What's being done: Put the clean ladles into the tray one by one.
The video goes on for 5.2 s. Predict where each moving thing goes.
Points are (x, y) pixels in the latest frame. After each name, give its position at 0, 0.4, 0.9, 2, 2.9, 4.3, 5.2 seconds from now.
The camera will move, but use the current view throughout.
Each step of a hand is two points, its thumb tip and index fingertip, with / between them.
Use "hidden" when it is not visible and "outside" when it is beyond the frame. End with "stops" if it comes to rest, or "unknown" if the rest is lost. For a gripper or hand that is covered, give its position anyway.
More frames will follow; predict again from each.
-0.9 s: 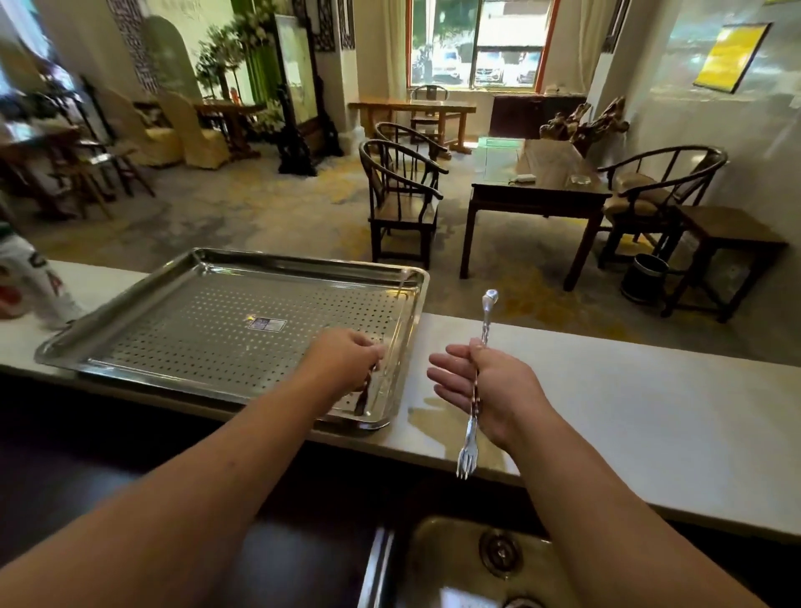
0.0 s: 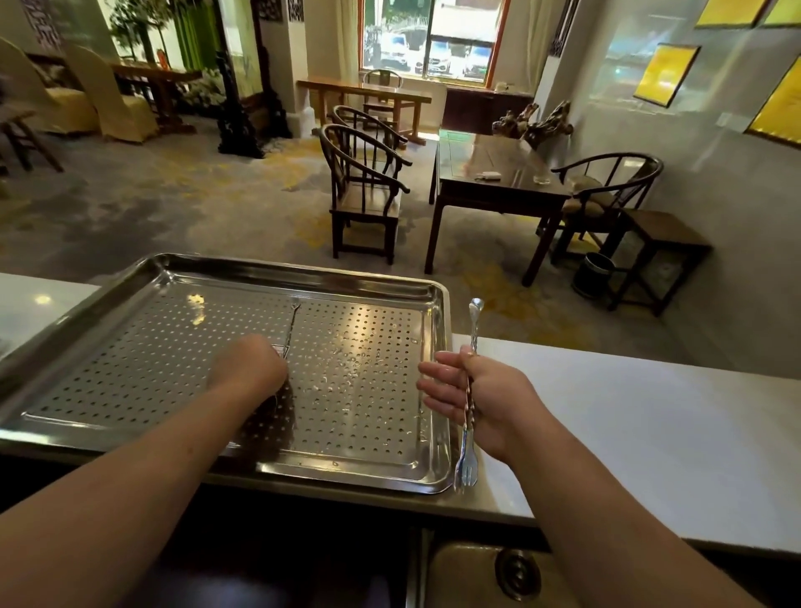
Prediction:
long twisted metal bar spoon: (284, 356) (294, 366) (368, 375) stops
long twisted metal bar spoon: (469, 394) (476, 407) (504, 403) (421, 371) (340, 368) (376, 365) (376, 365)
long twisted metal bar spoon: (472, 391) (477, 402) (484, 395) (502, 405) (507, 405) (397, 363) (380, 378)
left hand: (275, 361)/(269, 374) (285, 366)/(275, 375) (486, 412)/(476, 421) (406, 373)/(406, 385) (338, 371)/(313, 380) (400, 372)/(393, 381) (375, 399)/(372, 406)
right hand: (463, 349)/(433, 362) (469, 359)/(438, 372) (484, 356)/(453, 362) (502, 361)/(466, 371) (500, 363)/(470, 374) (503, 363)/(473, 375) (497, 368)/(468, 380)

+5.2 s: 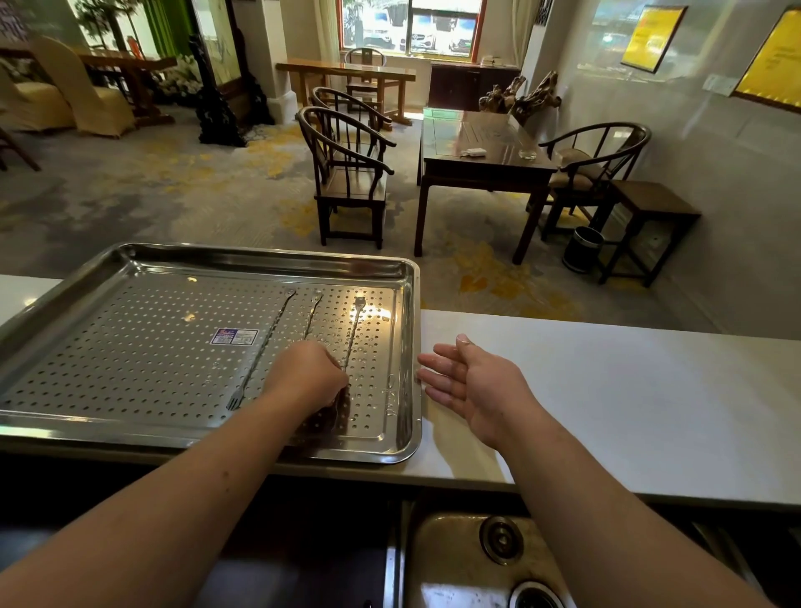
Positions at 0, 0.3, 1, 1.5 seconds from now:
right hand: (460, 339)/(433, 352) (450, 350)/(432, 350) stops

